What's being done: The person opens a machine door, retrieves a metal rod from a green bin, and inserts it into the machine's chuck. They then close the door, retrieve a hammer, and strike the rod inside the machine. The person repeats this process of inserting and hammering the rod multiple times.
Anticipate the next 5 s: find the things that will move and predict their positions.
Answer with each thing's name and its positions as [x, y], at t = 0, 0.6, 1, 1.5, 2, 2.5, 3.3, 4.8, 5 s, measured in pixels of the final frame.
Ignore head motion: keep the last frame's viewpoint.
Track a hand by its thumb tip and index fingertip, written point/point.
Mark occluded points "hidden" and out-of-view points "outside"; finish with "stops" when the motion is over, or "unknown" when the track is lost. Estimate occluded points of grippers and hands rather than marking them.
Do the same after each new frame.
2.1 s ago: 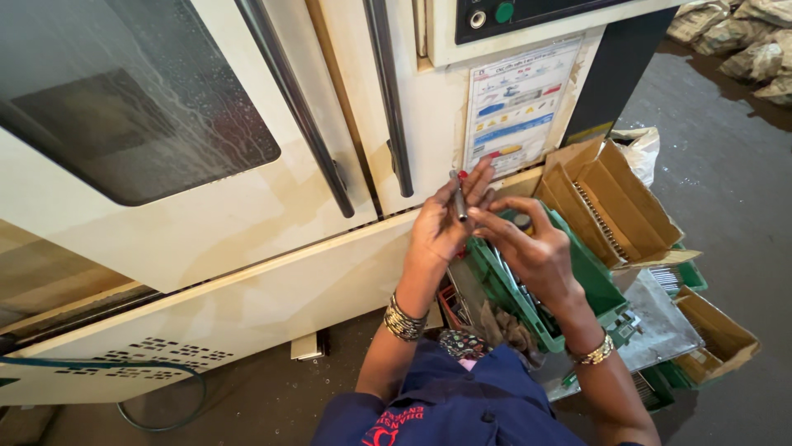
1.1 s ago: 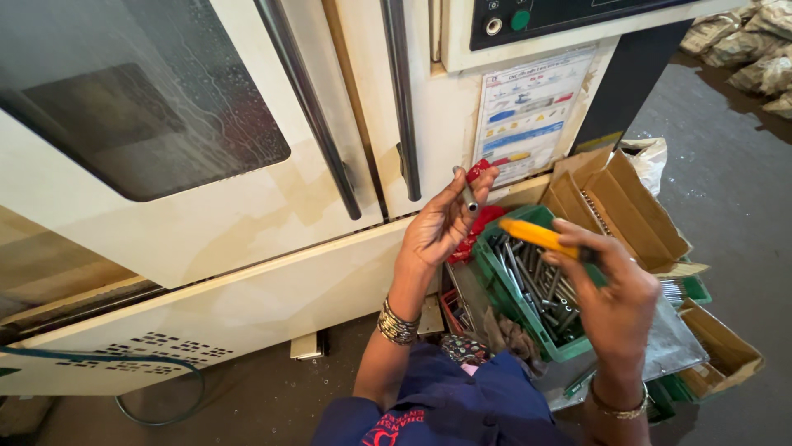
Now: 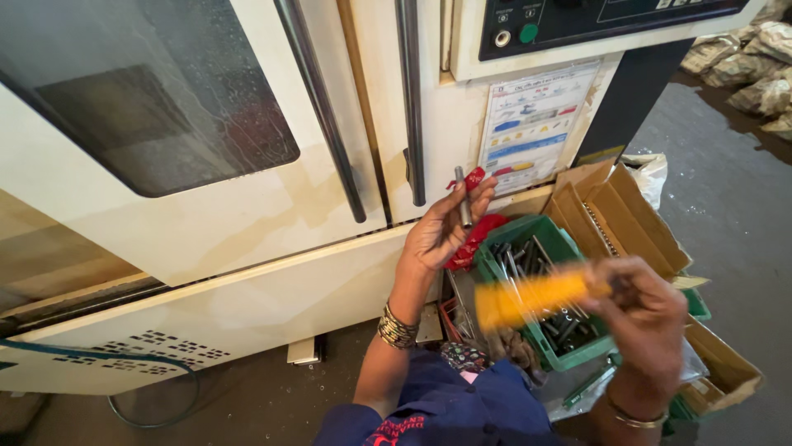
shiny metal tube: [463, 198] [495, 246] [510, 271] [513, 285] [486, 279] [472, 259] [504, 320] [510, 337] [469, 232]
yellow deburring tool: [538, 295] [607, 270] [606, 277] [622, 290] [605, 281] [599, 272] [603, 276] [608, 275] [611, 275]
left hand: [459, 184]/[479, 176] [488, 236]/[513, 216] [503, 243]/[523, 227] [504, 253]/[533, 243] [524, 377]/[550, 356] [455, 239]/[474, 219] [489, 273]/[513, 262] [503, 303]/[509, 263] [460, 232]/[487, 202]
right hand: [585, 294]/[585, 279] [635, 282]/[660, 293] [632, 288]/[657, 302] [660, 309]/[687, 321] [653, 296]/[669, 305] [648, 282]/[638, 267] [642, 300]/[658, 303] [646, 292]/[657, 282] [642, 298]/[653, 300]

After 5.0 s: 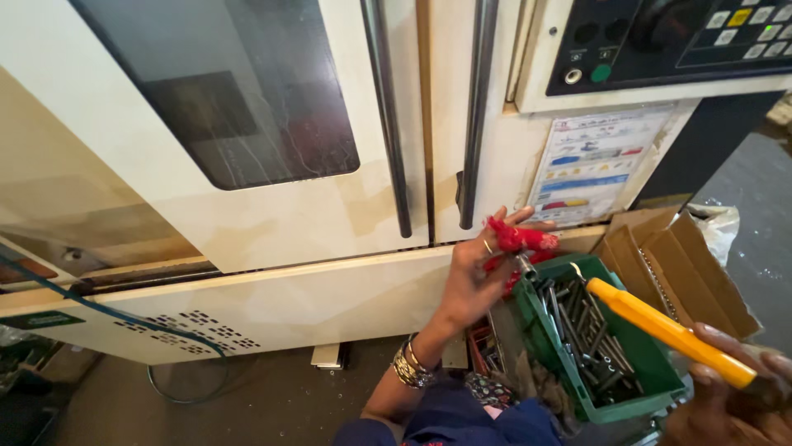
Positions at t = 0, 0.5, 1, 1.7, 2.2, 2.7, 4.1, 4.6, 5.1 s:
shiny metal tube: [523, 264] [523, 265] [526, 263] [410, 232] [294, 264] [154, 291] outside outside outside
yellow deburring tool: [668, 332] [650, 339] [641, 346] [601, 302] [577, 340] hidden hidden hidden hidden
left hand: [513, 263]/[546, 237] [516, 254]/[542, 238] [520, 252]/[544, 235] [413, 226]/[417, 223] [284, 256]/[292, 257] [139, 286]/[149, 279] outside outside outside
right hand: [703, 362]/[716, 366] [692, 365]/[720, 378] [684, 375]/[718, 386] [607, 316]/[611, 313] [567, 345]/[578, 340] [276, 242]/[275, 229] outside outside outside

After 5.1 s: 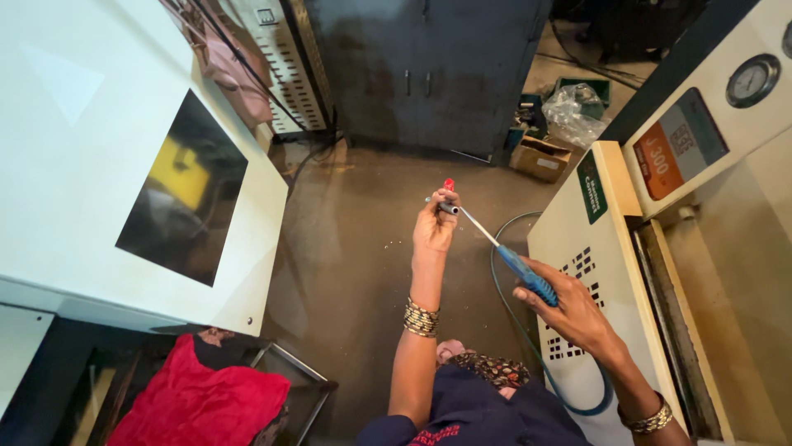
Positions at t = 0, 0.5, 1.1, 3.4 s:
shiny metal tube: [443, 206] [454, 220] [420, 229] [501, 279]
blue air gun with hose: [522, 271] [513, 265] [650, 215] outside
left hand: [439, 195]/[437, 195] [449, 207]/[450, 210] [430, 218]/[430, 194] [499, 273]/[520, 247]
right hand: [515, 292]/[520, 258] [506, 283]/[522, 282] [622, 236]/[645, 221] outside

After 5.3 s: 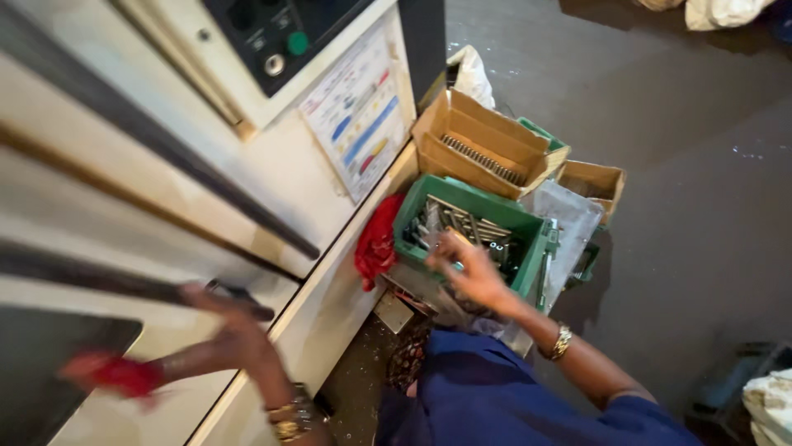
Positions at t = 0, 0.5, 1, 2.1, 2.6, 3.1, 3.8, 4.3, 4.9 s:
shiny metal tube: [434, 225] [547, 164] hidden hidden hidden hidden hidden hidden hidden
sliding machine door with window: [105, 347] [105, 347] [105, 347] [105, 347] [157, 295] [78, 284] outside outside outside
dull metal tube: hidden hidden hidden hidden [519, 237] [501, 221] [531, 227] hidden hidden
left hand: [201, 289]/[159, 317] [181, 227]/[158, 246] unknown
right hand: [434, 260]/[431, 245] [551, 177]/[553, 176] [543, 179]/[547, 176] [531, 215]/[530, 210] [541, 228]/[535, 224] [524, 213]/[508, 209] [514, 228]/[529, 212] [471, 229]/[479, 217] [376, 273]/[311, 252]

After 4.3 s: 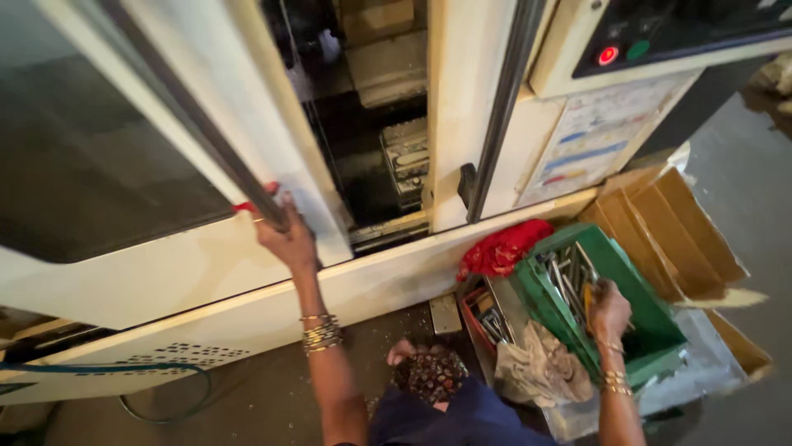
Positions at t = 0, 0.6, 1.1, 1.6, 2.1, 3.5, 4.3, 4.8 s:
sliding machine door with window: [136, 161] [68, 192] outside outside outside stops
metal rod: hidden hidden [253, 84] [253, 84] [268, 77] [265, 76] [274, 75] [277, 77]
left hand: [287, 193]/[274, 187] [183, 218]/[183, 219] [116, 239]/[114, 239] [145, 233]/[134, 230] [129, 236]/[117, 234] [121, 240]/[109, 237] stops
right hand: [589, 283]/[601, 277] [552, 265]/[480, 219] [413, 219]/[426, 207] [290, 97]/[292, 105] [267, 79]/[270, 84] [266, 76]/[269, 82] [279, 70]/[284, 74] [281, 72]/[287, 78]

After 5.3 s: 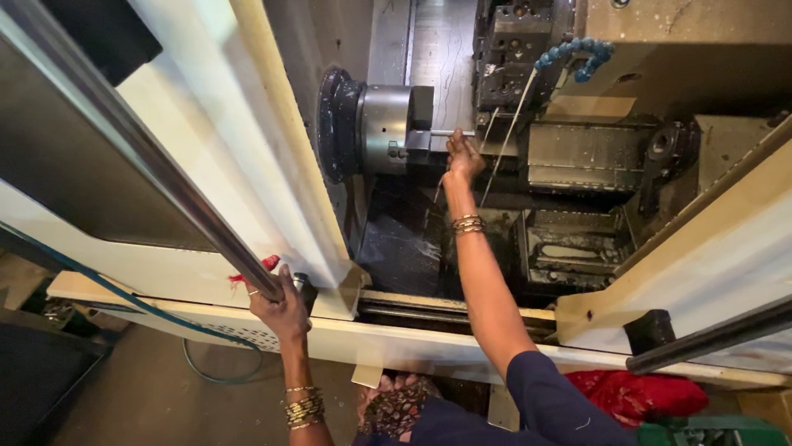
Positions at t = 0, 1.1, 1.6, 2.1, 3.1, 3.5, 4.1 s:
sliding machine door with window: [148, 155] [148, 155] [303, 215] [383, 210] [496, 176] [503, 165] [465, 231]
left hand: [283, 267]/[271, 260] [281, 223]/[285, 221] [326, 226]/[326, 236] [455, 234]/[441, 228] [639, 275]/[624, 259] [638, 283]/[630, 274] [619, 305]/[612, 291]
right hand: [455, 129]/[456, 132] [740, 364]/[767, 386] outside outside outside outside outside

